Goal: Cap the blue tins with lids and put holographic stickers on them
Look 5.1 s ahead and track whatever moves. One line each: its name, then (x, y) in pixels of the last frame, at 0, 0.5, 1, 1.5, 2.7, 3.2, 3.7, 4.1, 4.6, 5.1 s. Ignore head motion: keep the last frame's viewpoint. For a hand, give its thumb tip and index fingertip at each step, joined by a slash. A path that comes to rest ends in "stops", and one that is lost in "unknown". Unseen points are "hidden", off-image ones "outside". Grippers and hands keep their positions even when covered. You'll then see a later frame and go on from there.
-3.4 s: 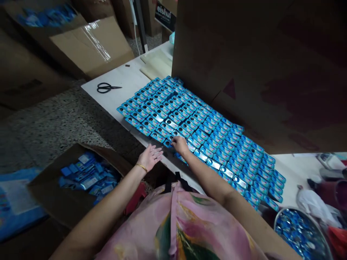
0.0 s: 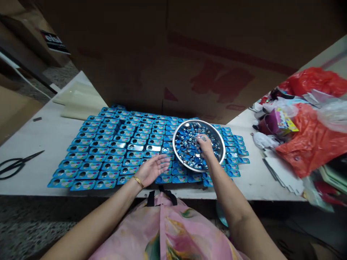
handful of blue lids: (201, 139) (153, 164) (122, 161) (110, 168) (117, 166) (113, 164) (109, 163) (118, 165) (116, 168) (119, 169)
left hand: (159, 155)/(165, 155) (154, 153)/(160, 153) (124, 154)/(127, 153) (112, 161)/(117, 160) (120, 159)/(124, 158) (116, 158)/(120, 157) (112, 157)/(116, 156) (121, 158)/(125, 157) (124, 159)/(127, 160) (127, 156)/(129, 160)
right hand: (196, 137)/(196, 136) (152, 168)/(148, 159) (159, 161)/(157, 158) (146, 161)/(146, 159) (126, 168)/(121, 165) (145, 162)/(146, 158) (145, 169)/(147, 166) (144, 168)/(148, 161) (119, 162)/(121, 157) (124, 160)/(125, 160)

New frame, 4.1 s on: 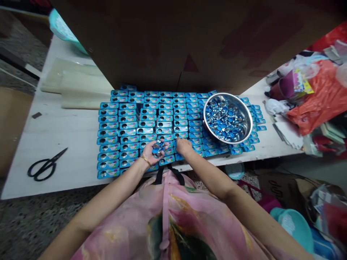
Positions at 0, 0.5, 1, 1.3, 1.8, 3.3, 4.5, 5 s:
handful of blue lids: (158, 149) (158, 152) (160, 152) (157, 147) (155, 142) (156, 137) (156, 137) (158, 133)
left hand: (159, 142)/(162, 141) (163, 143)/(165, 143) (164, 139)/(166, 143) (161, 138)/(164, 140) (156, 134)/(160, 136) (156, 129)/(159, 130) (155, 127)/(159, 128) (158, 125)/(160, 127)
right hand: (178, 148)/(178, 142) (160, 146)/(159, 141) (162, 144)/(162, 143) (177, 130)/(176, 130) (177, 136)/(178, 129) (177, 130)/(179, 123) (172, 122)/(172, 117) (172, 117)/(171, 116)

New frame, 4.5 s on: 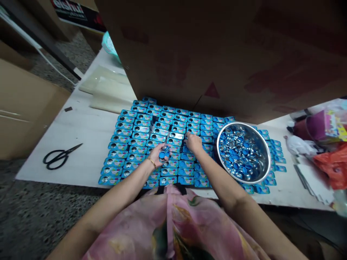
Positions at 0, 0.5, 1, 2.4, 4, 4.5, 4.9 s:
handful of blue lids: (165, 153) (167, 149) (167, 150) (168, 150) (162, 141) (167, 141) (170, 140)
left hand: (166, 143)/(170, 144) (169, 142)/(171, 143) (169, 138)/(169, 142) (171, 142)/(173, 141) (163, 134)/(165, 132) (166, 132)/(170, 132) (174, 134)/(173, 132)
right hand: (183, 140)/(184, 135) (185, 135)/(184, 134) (185, 134)/(186, 129) (185, 133)/(183, 135) (188, 123)/(190, 118) (172, 134)/(168, 131) (176, 132)/(175, 132)

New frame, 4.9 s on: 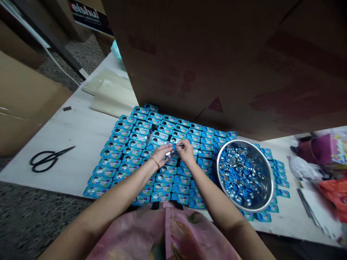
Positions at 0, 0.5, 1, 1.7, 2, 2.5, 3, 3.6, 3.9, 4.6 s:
handful of blue lids: (168, 154) (163, 151) (163, 153) (161, 149) (162, 146) (158, 149) (155, 148) (153, 153) (151, 154) hidden
left hand: (173, 148)/(172, 145) (165, 144)/(168, 142) (168, 140)/(169, 143) (165, 143)/(168, 138) (164, 143)/(168, 137) (161, 141)/(164, 138) (155, 137)/(161, 136) (153, 141)/(160, 140) (150, 140)/(157, 140) (145, 145)/(154, 146)
right hand: (175, 146)/(175, 145) (192, 131)/(194, 128) (176, 135)/(177, 131) (192, 125)/(194, 121) (179, 129)/(178, 126) (181, 121)/(180, 121) unknown

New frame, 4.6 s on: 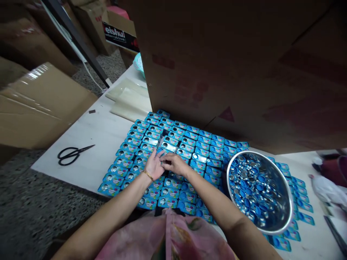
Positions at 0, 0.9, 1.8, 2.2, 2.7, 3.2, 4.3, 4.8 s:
handful of blue lids: hidden hidden hidden hidden (246, 177) (174, 172) (155, 163) (158, 160)
left hand: (157, 148)/(165, 150) (162, 152)/(161, 146) (164, 147)/(161, 144) (180, 176)/(178, 174) (195, 168)/(203, 174) (175, 162)/(178, 166) (155, 156)/(159, 154) (157, 153)/(162, 153)
right hand: (165, 162)/(162, 158) (184, 143)/(184, 142) (217, 155)/(220, 149) (229, 185)/(235, 175) (236, 175)/(236, 166) (178, 173)/(175, 166) (187, 139)/(187, 136) (180, 141)/(181, 136)

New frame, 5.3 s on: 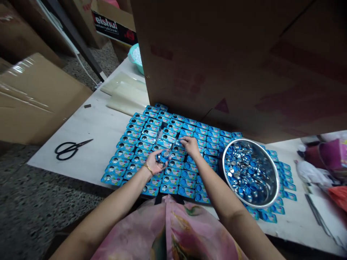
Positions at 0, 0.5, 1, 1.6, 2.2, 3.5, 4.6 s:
handful of blue lids: (162, 157) (159, 157) (161, 160) (161, 160) (152, 161) (156, 160) (150, 166)
left hand: (163, 151)/(167, 150) (160, 151)/(163, 150) (164, 152)/(165, 152) (163, 151)/(165, 152) (152, 153)/(155, 154) (154, 153)/(156, 153) (150, 157)/(153, 157)
right hand: (179, 142)/(177, 142) (179, 143)/(181, 138) (164, 158)/(163, 152) (178, 149)/(177, 151) (175, 148)/(176, 142) (171, 159)/(171, 153) (171, 157)/(173, 149)

